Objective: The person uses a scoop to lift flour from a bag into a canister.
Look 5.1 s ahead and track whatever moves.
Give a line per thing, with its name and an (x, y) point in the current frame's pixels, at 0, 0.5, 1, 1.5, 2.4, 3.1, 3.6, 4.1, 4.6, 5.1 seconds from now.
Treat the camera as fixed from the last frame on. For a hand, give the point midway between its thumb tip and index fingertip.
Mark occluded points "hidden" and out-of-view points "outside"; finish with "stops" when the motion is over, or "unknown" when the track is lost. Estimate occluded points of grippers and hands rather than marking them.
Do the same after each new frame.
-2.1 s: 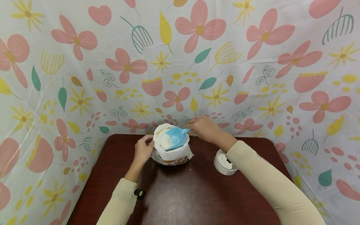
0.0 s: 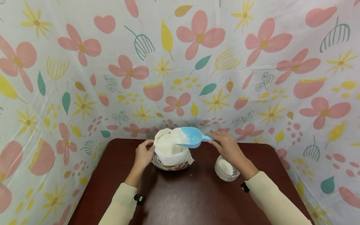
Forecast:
light blue plastic scoop: (192, 137) (198, 136) (206, 139) (217, 143) (238, 154) (244, 158) stops
right hand: (212, 139) (219, 139) (227, 141) (240, 147) (261, 157) (267, 159) (265, 160) (264, 157) (261, 157) (259, 156)

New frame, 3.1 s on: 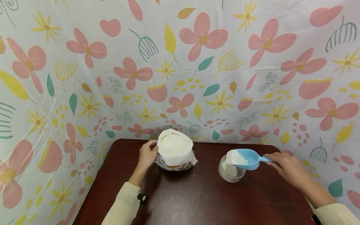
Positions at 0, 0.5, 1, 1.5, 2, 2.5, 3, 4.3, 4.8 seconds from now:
right hand: (271, 161) (269, 161) (268, 159) (266, 158) (264, 157) (265, 155) (263, 153) (260, 151) (264, 153)

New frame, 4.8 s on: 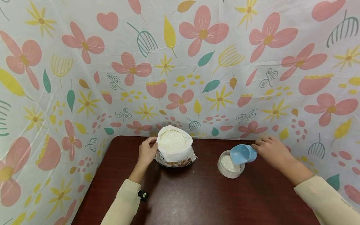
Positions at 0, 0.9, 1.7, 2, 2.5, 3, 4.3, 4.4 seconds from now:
light blue plastic scoop: (245, 154) (246, 158) (242, 159) (239, 155) (230, 148) (222, 140) (199, 131) (198, 131)
right hand: (263, 149) (267, 161) (265, 164) (261, 161) (252, 153) (245, 142) (218, 127) (216, 125)

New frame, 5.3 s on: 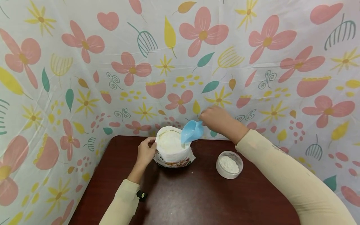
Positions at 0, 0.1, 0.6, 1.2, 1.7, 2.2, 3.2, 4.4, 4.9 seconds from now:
light blue plastic scoop: (193, 131) (194, 131) (191, 132) (189, 133) (186, 135) (182, 136) (183, 136) (186, 136) (189, 136)
right hand: (210, 123) (209, 123) (205, 123) (205, 122) (202, 125) (197, 129) (199, 131) (207, 137) (209, 139)

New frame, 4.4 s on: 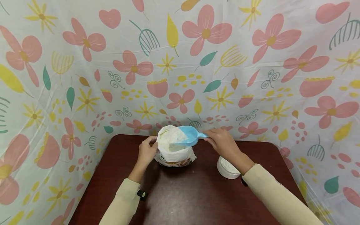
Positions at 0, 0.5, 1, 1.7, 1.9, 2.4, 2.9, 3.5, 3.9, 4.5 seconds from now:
light blue plastic scoop: (188, 136) (190, 136) (194, 137) (210, 142) (217, 144) (235, 149) (246, 153) (249, 158) (247, 159) (243, 158)
right hand: (208, 136) (211, 139) (214, 141) (232, 149) (239, 151) (259, 158) (268, 159) (269, 160) (266, 159) (258, 156)

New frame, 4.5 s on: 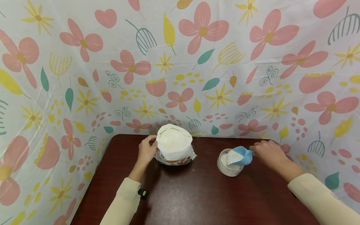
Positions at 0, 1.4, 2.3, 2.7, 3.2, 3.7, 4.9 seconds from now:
light blue plastic scoop: (242, 156) (241, 154) (241, 153) (240, 153) (241, 155) (242, 156) (236, 147)
right hand: (258, 153) (255, 149) (256, 146) (259, 147) (262, 154) (265, 163) (258, 157)

